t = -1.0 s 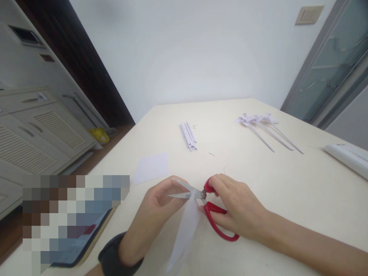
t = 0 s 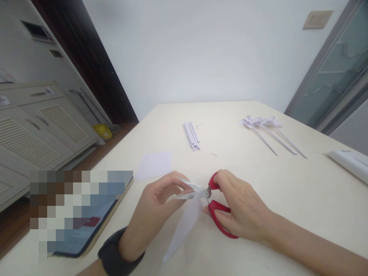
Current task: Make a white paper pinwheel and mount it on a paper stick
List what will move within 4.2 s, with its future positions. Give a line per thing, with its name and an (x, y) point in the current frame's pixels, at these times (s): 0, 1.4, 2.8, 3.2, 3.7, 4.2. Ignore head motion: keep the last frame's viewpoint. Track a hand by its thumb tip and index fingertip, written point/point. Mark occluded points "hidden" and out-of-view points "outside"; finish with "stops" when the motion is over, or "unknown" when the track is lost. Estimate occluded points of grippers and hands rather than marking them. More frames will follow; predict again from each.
red-handled scissors: (209, 195) (210, 200) (220, 172) (217, 166) (217, 175) (218, 173)
white paper square with diagonal cuts: (187, 217) (189, 218) (191, 214) (189, 207) (194, 216) (201, 225)
left hand: (193, 195)/(191, 195) (195, 198)/(195, 202) (189, 181)/(182, 181) (191, 184)/(185, 179) (197, 188)/(193, 189) (203, 196)/(202, 199)
right hand: (213, 207)/(214, 194) (217, 209)/(215, 198) (215, 199)/(218, 189) (222, 177)/(222, 177) (225, 181)/(221, 174) (208, 212)/(203, 197)

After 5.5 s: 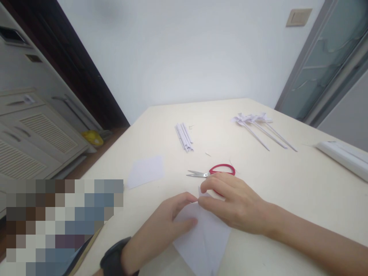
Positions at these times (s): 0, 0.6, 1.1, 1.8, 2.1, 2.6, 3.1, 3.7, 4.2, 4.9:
white paper square with diagonal cuts: (201, 225) (197, 214) (194, 207) (196, 206) (198, 211) (198, 211) (200, 213) (200, 212) stops
left hand: (195, 220)/(203, 208) (198, 212)/(195, 191) (190, 201)/(190, 190) (190, 206)/(194, 195) (192, 208)/(195, 199) (191, 210)/(196, 201) (192, 212)/(198, 202) (195, 209)/(198, 199) (191, 210)/(196, 201) (193, 211)/(198, 203)
right hand: (211, 199)/(205, 206) (207, 204)/(202, 207) (209, 202)/(199, 205) (204, 208)/(201, 180) (203, 215)/(200, 197) (204, 212)/(200, 195) (205, 211)/(200, 195) (205, 212)/(199, 193) stops

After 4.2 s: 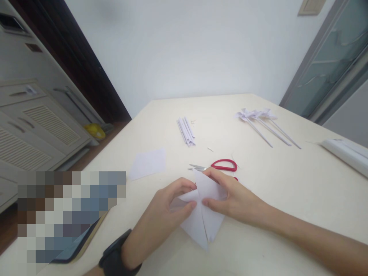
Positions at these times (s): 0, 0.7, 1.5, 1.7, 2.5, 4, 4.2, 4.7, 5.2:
white paper square with diagonal cuts: (200, 203) (200, 202) (194, 196) (188, 188) (180, 180) (193, 194) (194, 195) stops
left hand: (192, 202)/(197, 193) (194, 203)/(199, 195) (193, 194)/(192, 189) (187, 183)/(182, 178) (183, 177)/(178, 172) (192, 190)/(192, 186) (193, 193)/(195, 185) (199, 192)/(199, 175) (200, 193)/(200, 176)
right hand: (207, 202)/(201, 186) (206, 204)/(199, 184) (208, 186)/(205, 179) (204, 194)/(197, 188) (209, 202)/(207, 205) (200, 236)/(193, 208) (198, 223)/(190, 209) (200, 194)/(202, 209) (202, 191)/(197, 199)

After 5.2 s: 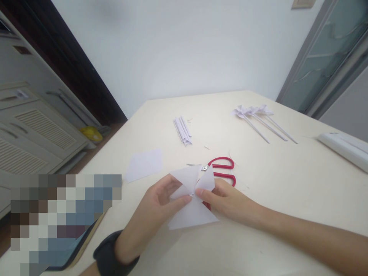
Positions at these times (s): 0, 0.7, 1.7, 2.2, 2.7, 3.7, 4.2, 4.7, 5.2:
white paper square with diagonal cuts: (193, 196) (192, 197) (194, 194) (192, 194) (194, 197) (188, 193) (177, 183) (175, 181) (175, 181)
left hand: (195, 192)/(195, 175) (194, 192)/(193, 174) (193, 193)/(193, 178) (194, 189)/(190, 187) (195, 194)/(192, 178) (190, 188)/(191, 173) (178, 184)/(175, 162) (175, 178)/(179, 166) (174, 179)/(175, 163)
right hand: (198, 190)/(193, 199) (197, 199)/(192, 200) (199, 195)/(196, 194) (198, 197)/(196, 197) (199, 199)/(193, 195) (199, 194)/(199, 177) (200, 224)/(182, 210) (202, 231)/(174, 209) (204, 231)/(172, 216)

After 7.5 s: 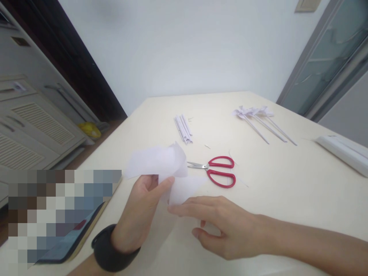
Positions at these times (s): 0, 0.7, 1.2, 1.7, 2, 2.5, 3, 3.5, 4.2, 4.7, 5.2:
white paper square with diagonal cuts: (175, 176) (178, 178) (179, 177) (184, 184) (184, 184) (182, 183) (180, 181) (180, 180) (183, 185) (187, 188) (190, 187)
left hand: (175, 176)/(173, 158) (178, 179)/(177, 163) (182, 183)/(185, 170) (184, 185)/(186, 176) (184, 185)/(185, 176) (183, 182)/(182, 174) (183, 180)/(183, 171) (183, 179)/(182, 171) (187, 184)/(188, 171) (188, 187)/(191, 174) (192, 188)/(192, 176)
right hand: (202, 233)/(169, 213) (203, 230)/(172, 209) (202, 213)/(182, 188) (196, 219)/(191, 208) (190, 244)/(179, 224) (194, 242)/(180, 232) (200, 231)/(177, 213) (205, 205)/(182, 192) (205, 200)/(185, 195) (191, 228)/(192, 220) (191, 224)/(187, 223)

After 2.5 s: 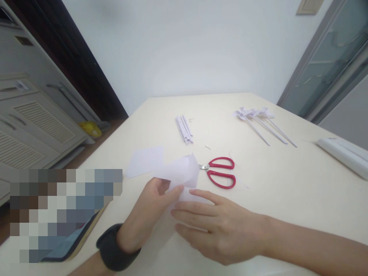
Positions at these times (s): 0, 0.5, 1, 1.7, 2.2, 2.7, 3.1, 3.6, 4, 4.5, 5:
white paper square with diagonal cuts: (183, 183) (181, 181) (181, 180) (184, 185) (187, 188) (191, 187) (186, 181) (190, 184) stops
left hand: (183, 182)/(182, 174) (184, 180)/(184, 171) (184, 178)/(183, 171) (188, 184)/(189, 171) (189, 187)/(192, 174) (193, 188)/(193, 176) (189, 183)/(193, 171) (191, 188)/(193, 173) (191, 190)/(193, 178) (194, 191)/(195, 183) (193, 190)/(195, 174)
right hand: (195, 242)/(180, 232) (200, 231)/(178, 213) (206, 205)/(183, 192) (205, 200)/(186, 195) (191, 228)/(193, 220) (192, 223)/(187, 222) (196, 201)/(197, 205) (199, 189)/(200, 193) (201, 190)/(202, 194) (200, 191)/(202, 196) (203, 189)/(204, 180)

